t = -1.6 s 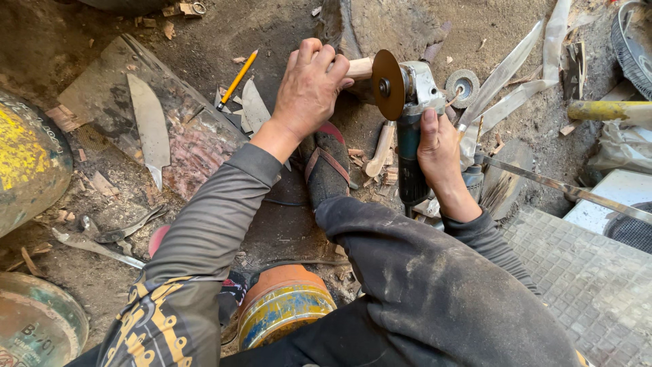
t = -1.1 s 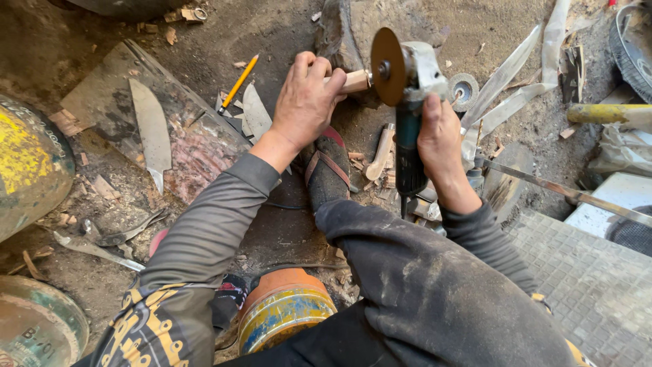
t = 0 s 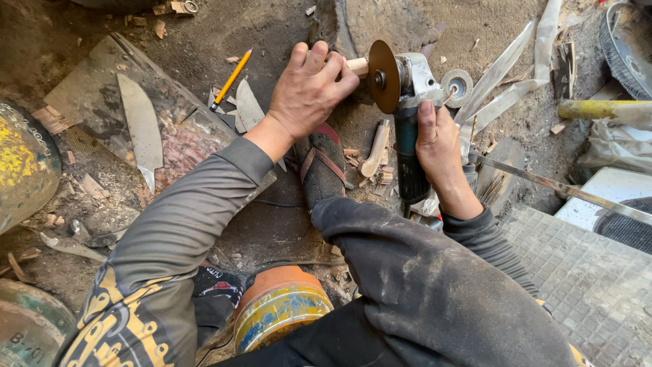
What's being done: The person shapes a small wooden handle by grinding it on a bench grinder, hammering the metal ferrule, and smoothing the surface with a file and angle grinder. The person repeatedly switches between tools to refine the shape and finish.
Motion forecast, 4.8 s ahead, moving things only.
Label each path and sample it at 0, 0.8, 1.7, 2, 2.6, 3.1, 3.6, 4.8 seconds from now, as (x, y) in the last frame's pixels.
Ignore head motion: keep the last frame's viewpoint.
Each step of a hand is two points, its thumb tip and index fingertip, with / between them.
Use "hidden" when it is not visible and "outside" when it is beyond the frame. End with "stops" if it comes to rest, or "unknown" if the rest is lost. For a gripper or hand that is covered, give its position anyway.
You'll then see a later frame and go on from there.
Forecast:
small wooden handle with metal ferrule: (344, 69) (332, 90) (362, 61) (362, 34) (370, 31) (372, 32) (369, 26) (362, 20)
blue angle grinder: (410, 120) (492, 59) (490, 70) (486, 69) (477, 76) stops
hammer with wooden handle: hidden (413, 123) (413, 123) (413, 123) (415, 115) outside (469, 47) (410, 93)
left hand: (338, 80)/(342, 73) (347, 102)/(329, 82) (374, 74)/(364, 55) (393, 32)/(374, 36) (391, 24)/(378, 34) (391, 25)/(385, 34) (395, 26)/(389, 23) (392, 24)/(390, 15)
right hand: (427, 104)/(418, 119) (489, 66)/(446, 60) (470, 102)/(442, 111) (438, 119)/(466, 117) (408, 122)/(409, 129) (650, 127)/(612, 93) (461, 61)/(451, 77) (407, 96)/(421, 109)

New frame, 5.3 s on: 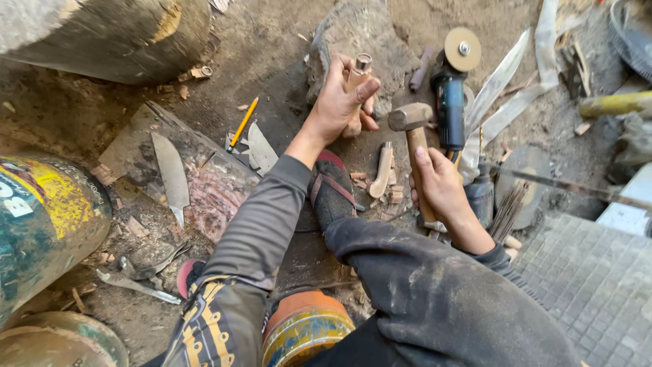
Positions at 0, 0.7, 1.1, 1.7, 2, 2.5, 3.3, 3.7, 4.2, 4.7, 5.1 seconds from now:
small wooden handle with metal ferrule: (356, 92) (367, 129) (341, 110) (320, 97) (318, 97) (322, 100) (327, 93) (329, 102) stops
hammer with wooden handle: (417, 145) (413, 162) (415, 146) stops
machete with curved wooden grip: (482, 102) (482, 102) (482, 102) (543, 106) (515, 106) (356, 96) (362, 105) (408, 99) (362, 106) (363, 109) (355, 107)
left hand: (372, 82)/(359, 74) (358, 92)/(384, 116) (352, 111)/(345, 90) (327, 99)/(313, 99) (327, 95)/(317, 93) (327, 98)/(311, 99) (328, 99)/(317, 99) (334, 114)/(320, 97) (336, 114)/(325, 97) (335, 116)/(324, 100) (330, 112)/(325, 94)
right hand: (419, 151)/(413, 168) (406, 162)/(410, 177) (478, 137)/(481, 139) (508, 144)/(506, 151) (463, 151)/(464, 153) (364, 136)/(365, 154) (360, 132)/(361, 145) (394, 123)/(394, 127) (359, 131)/(364, 148) (359, 133)/(363, 153) (364, 134)/(372, 140)

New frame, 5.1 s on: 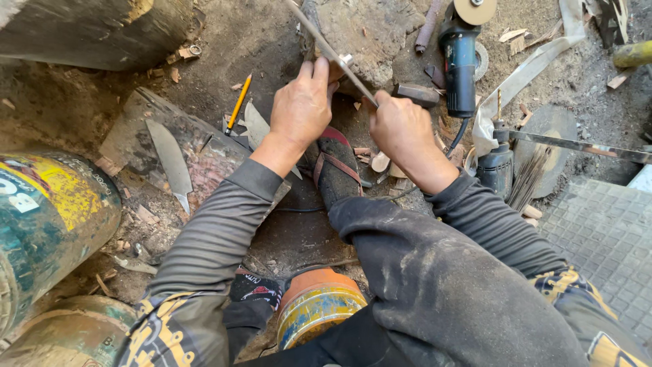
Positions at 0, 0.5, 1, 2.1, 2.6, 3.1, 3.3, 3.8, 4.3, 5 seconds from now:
machete with curved wooden grip: (351, 75) (359, 73) (390, 67) (356, 72) (387, 70) (369, 75) (370, 77) (367, 76) (365, 74) (380, 72)
left hand: (329, 82)/(322, 63) (331, 83)/(325, 67) (340, 85)/(321, 70) (325, 81)/(316, 54) (324, 83)/(314, 68) (325, 81)/(313, 69) (324, 83)/(313, 70) (324, 83)/(312, 70) (318, 77)/(306, 66) (318, 77)/(305, 66)
right hand: (369, 105)/(379, 111) (357, 104)/(367, 120) (385, 93)/(390, 120) (365, 98)/(374, 108) (387, 84)/(370, 120) (368, 86)/(357, 128) (364, 88)/(361, 129) (356, 88)/(363, 127) (355, 77)/(359, 118) (374, 90)/(383, 93)

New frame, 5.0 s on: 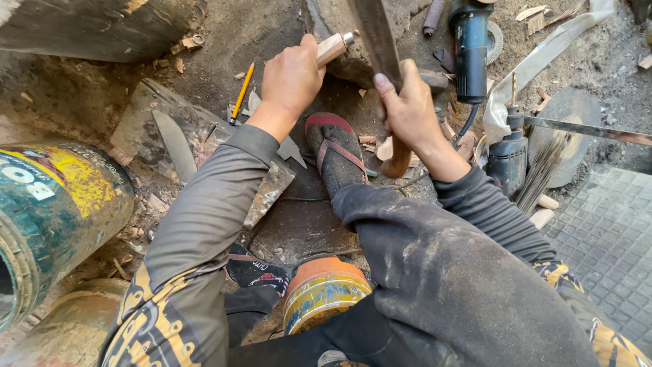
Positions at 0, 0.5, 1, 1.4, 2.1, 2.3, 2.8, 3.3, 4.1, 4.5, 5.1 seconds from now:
machete with curved wooden grip: (384, 56) (371, 67) (381, 54) (374, 71) (371, 68) (367, 58) (354, 54) (378, 50) (365, 59) (364, 60) (368, 53)
left hand: (322, 64)/(308, 54) (323, 69)/(311, 55) (320, 70)/(307, 55) (315, 67)/(308, 57) (312, 65)/(309, 56) (311, 66)/(308, 57) (316, 67)/(307, 54) (309, 65)/(303, 61) stops
right hand: (377, 76)/(387, 79) (362, 83)/(370, 84) (373, 68)/(374, 74) (373, 90)/(373, 88) (365, 81)/(367, 89) (360, 72)/(368, 70) (354, 75)/(368, 67) (381, 66)/(387, 62) (360, 78)/(362, 81) (354, 65)/(360, 77) (355, 61)/(360, 74)

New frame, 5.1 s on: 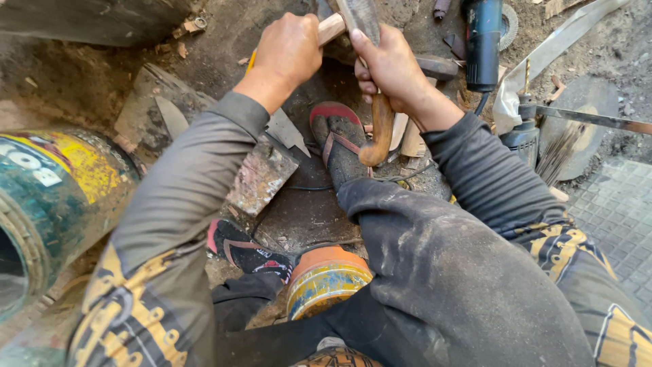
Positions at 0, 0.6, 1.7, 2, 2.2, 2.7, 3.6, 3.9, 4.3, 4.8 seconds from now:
small wooden handle with metal ferrule: (325, 32) (326, 38) (333, 46) (335, 47) stops
machete with curved wooden grip: (367, 31) (368, 47) (373, 52) (374, 49) (371, 48) (370, 49) (363, 49) stops
left hand: (309, 43)/(307, 38) (307, 43)/(306, 38) (312, 48)/(308, 45) (318, 55)/(311, 50) (322, 60)/(316, 54) stops
right hand: (352, 39)/(359, 53) (362, 60)/(369, 70) (372, 68)/(374, 80) (371, 68)/(373, 78) (369, 67)/(371, 77) (369, 62)/(371, 77) (368, 73)/(384, 75) stops

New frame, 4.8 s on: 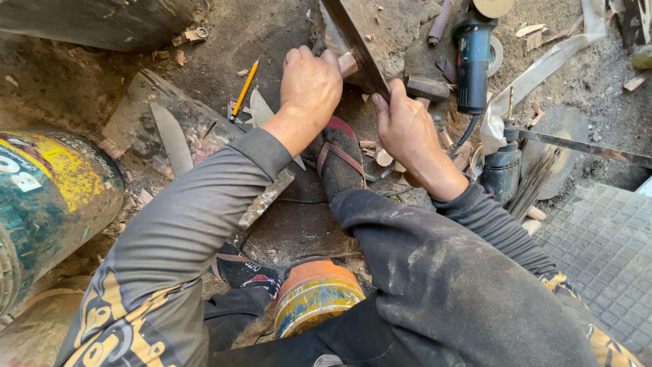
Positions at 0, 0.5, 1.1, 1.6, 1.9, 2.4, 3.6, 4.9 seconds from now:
small wooden handle with metal ferrule: (343, 66) (335, 59) (343, 63) (336, 57) (343, 60) (345, 62) (329, 59) (327, 59)
machete with curved wooden grip: (370, 67) (356, 64) (368, 62) (365, 60) (388, 57) (375, 65) (380, 67) (361, 66)
left hand: (323, 78)/(316, 68) (322, 77)/(312, 73) (321, 71)/(311, 61) (320, 70)/(310, 59) (316, 69)/(310, 56) (300, 74)/(310, 56) (327, 77)/(313, 71) (326, 77)/(312, 68)
right hand: (374, 94)/(390, 97) (398, 88)/(399, 86) (375, 90)/(388, 91) (393, 85)/(399, 82) (392, 81)/(402, 80) (377, 90)/(388, 89) (378, 85)/(387, 90) (362, 85)/(378, 86)

